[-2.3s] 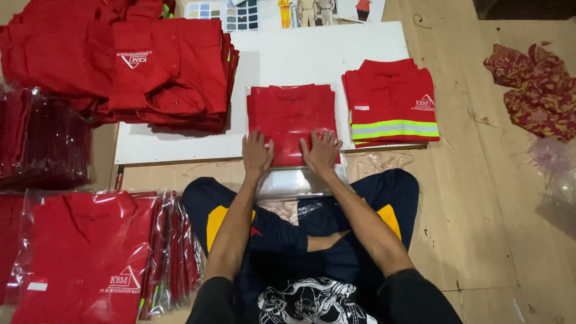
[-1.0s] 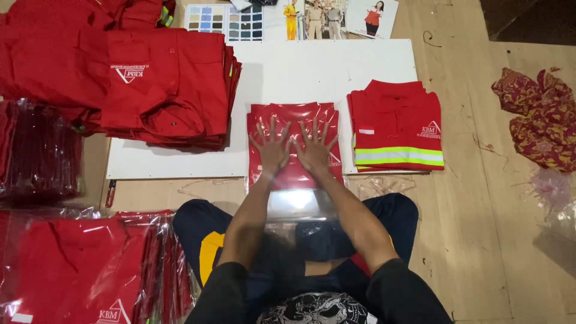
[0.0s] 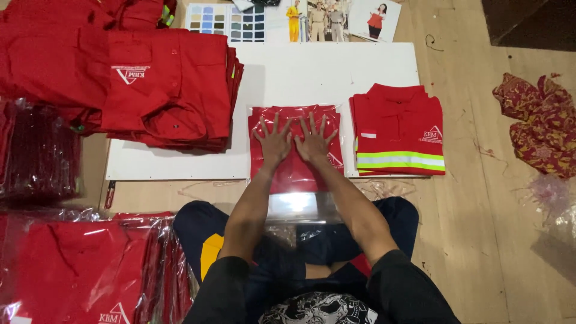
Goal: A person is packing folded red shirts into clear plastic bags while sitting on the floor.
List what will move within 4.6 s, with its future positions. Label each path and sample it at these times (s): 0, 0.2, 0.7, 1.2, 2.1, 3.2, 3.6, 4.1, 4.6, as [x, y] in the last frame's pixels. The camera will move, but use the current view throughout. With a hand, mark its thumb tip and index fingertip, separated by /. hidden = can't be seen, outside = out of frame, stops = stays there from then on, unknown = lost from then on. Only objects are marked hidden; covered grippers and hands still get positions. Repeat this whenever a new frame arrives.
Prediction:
red shirt in clear plastic bag: [295, 149] [297, 150] [296, 142] [296, 144] [298, 157] [79, 264] [70, 272] [62, 279] [40, 280]
left hand: [290, 132]/[291, 117] [290, 140]/[287, 122] [291, 155]/[284, 140] [291, 154]/[284, 139] [266, 147]/[259, 140] [62, 242]/[22, 243] [88, 241]/[48, 244] [92, 227]/[60, 225] [210, 183]/[207, 174]
right hand: [296, 135]/[300, 116] [303, 142]/[308, 122] [299, 155]/[306, 139] [299, 155]/[307, 140] [330, 151]/[335, 150] [130, 272]/[147, 260] [123, 278]/[144, 269] [130, 263]/[139, 258] [228, 204]/[225, 198]

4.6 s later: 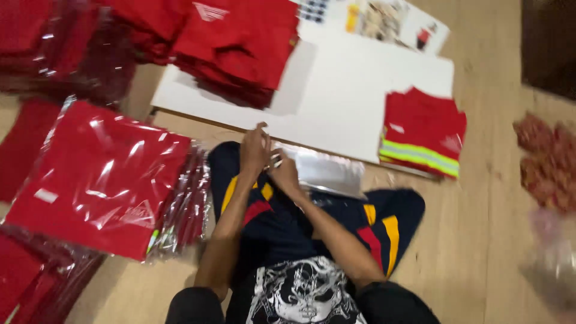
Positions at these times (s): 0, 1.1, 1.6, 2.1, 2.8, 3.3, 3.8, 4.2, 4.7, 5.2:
clear plastic bag: hidden [318, 172] [317, 168] [330, 159] [334, 101] [338, 122] stops
left hand: [265, 138]/[265, 129] [306, 186]/[308, 177] [313, 177]/[323, 169] [332, 152]/[339, 153] [325, 139]/[334, 132] [325, 170]/[331, 157] [321, 154]/[325, 152] [329, 148]/[334, 144] [334, 151]/[338, 147] [335, 147]/[340, 143]
right hand: [274, 162]/[272, 157] [330, 184]/[333, 180] [329, 188]/[336, 159] [351, 148]/[346, 149] [371, 118]/[376, 111] [343, 157]/[344, 156] [341, 162]/[347, 156] [334, 166]/[335, 155] [335, 162]/[340, 148] [334, 165]/[337, 160]

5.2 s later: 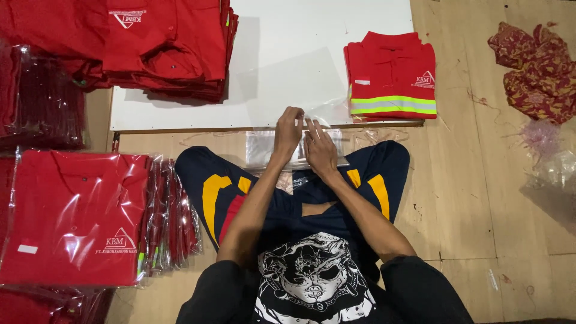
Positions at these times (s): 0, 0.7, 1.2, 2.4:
clear plastic bag: [295, 92] [305, 105] [321, 92] [352, 104]
left hand: [300, 118]/[304, 114] [320, 137]/[322, 132] [330, 138]/[330, 133] [355, 160]/[364, 152]
right hand: [305, 137]/[306, 131] [314, 127]/[320, 109] [309, 116]/[312, 99] [325, 99]/[343, 77]

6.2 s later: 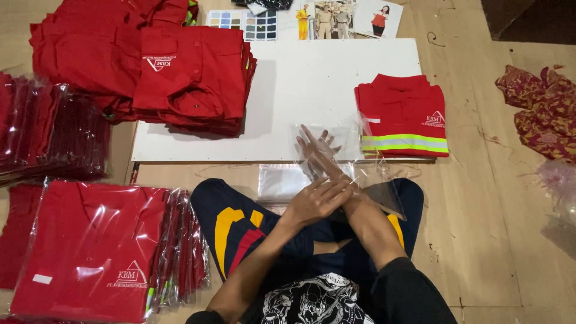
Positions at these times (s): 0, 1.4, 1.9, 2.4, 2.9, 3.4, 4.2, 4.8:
clear plastic bag: [342, 167] [293, 123] [291, 117] [298, 119] stops
left hand: [345, 193]/[350, 189] [301, 168]/[307, 162] [296, 167]/[298, 158] [305, 177]/[305, 158] [341, 169]/[338, 150] [338, 166]/[337, 155] [359, 146]/[349, 149] [360, 156]/[351, 152]
right hand: [298, 139]/[307, 129] [293, 173]/[295, 156] [310, 181]/[310, 170] [379, 158]/[377, 157] [394, 154]/[393, 155] [356, 174]/[361, 175] [381, 155]/[379, 160] [388, 137]/[387, 140]

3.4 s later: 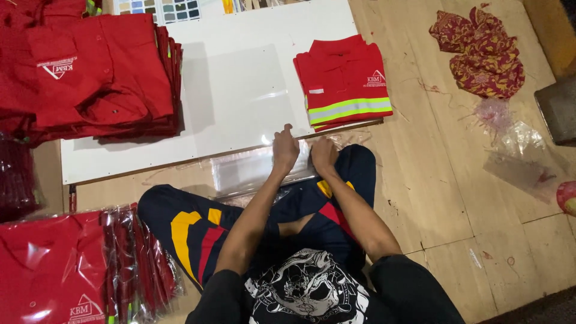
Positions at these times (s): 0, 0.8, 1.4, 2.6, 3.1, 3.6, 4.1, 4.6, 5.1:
folded red shirt with reflective stripe: [343, 82] [349, 82] [346, 81] [342, 89] [342, 88] [346, 85] [338, 91] [337, 92] [294, 101]
left hand: [295, 140]/[291, 129] [314, 116]/[305, 120] [317, 125]/[307, 123] [308, 113]/[306, 113] [310, 116]/[304, 115] [318, 107]/[307, 104] [310, 105]/[297, 106] [313, 109]/[302, 97] [282, 119]/[270, 96]
right hand: [315, 144]/[320, 144] [336, 121]/[335, 126] [338, 102]/[338, 104] [340, 125]/[338, 133] [343, 125]/[347, 130] [373, 117]/[379, 122] [367, 110]/[374, 116] [354, 106]/[367, 106] [312, 107]/[305, 95]

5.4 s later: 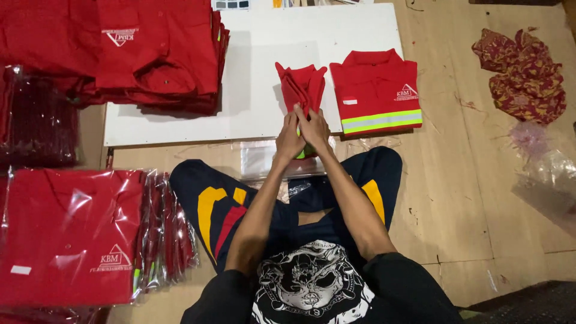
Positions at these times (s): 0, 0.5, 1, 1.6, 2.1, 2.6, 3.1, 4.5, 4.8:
clear plastic bag: [275, 90] [275, 90] [275, 90] [276, 85] [287, 86] [285, 75] [295, 88] [296, 101] [295, 104]
folded red shirt with reflective stripe: [302, 103] [310, 105] [303, 114] [304, 106] [316, 123] [313, 121] [306, 121] [299, 109] [299, 108]
left hand: [305, 133]/[299, 105] [277, 142]/[279, 123] [273, 135]/[280, 121] [272, 109]/[270, 90] [272, 105]/[266, 82] [284, 87]/[285, 83] [310, 101]/[313, 94] [261, 118]/[273, 126] [267, 122]/[269, 118]
right hand: [295, 105]/[304, 111] [304, 114]/[309, 116] [302, 123]/[306, 119] [319, 122]/[315, 121] [327, 130]/[327, 127] [315, 133]/[317, 125] [308, 128]/[311, 126] [287, 105]/[289, 103] [290, 103]/[302, 101]

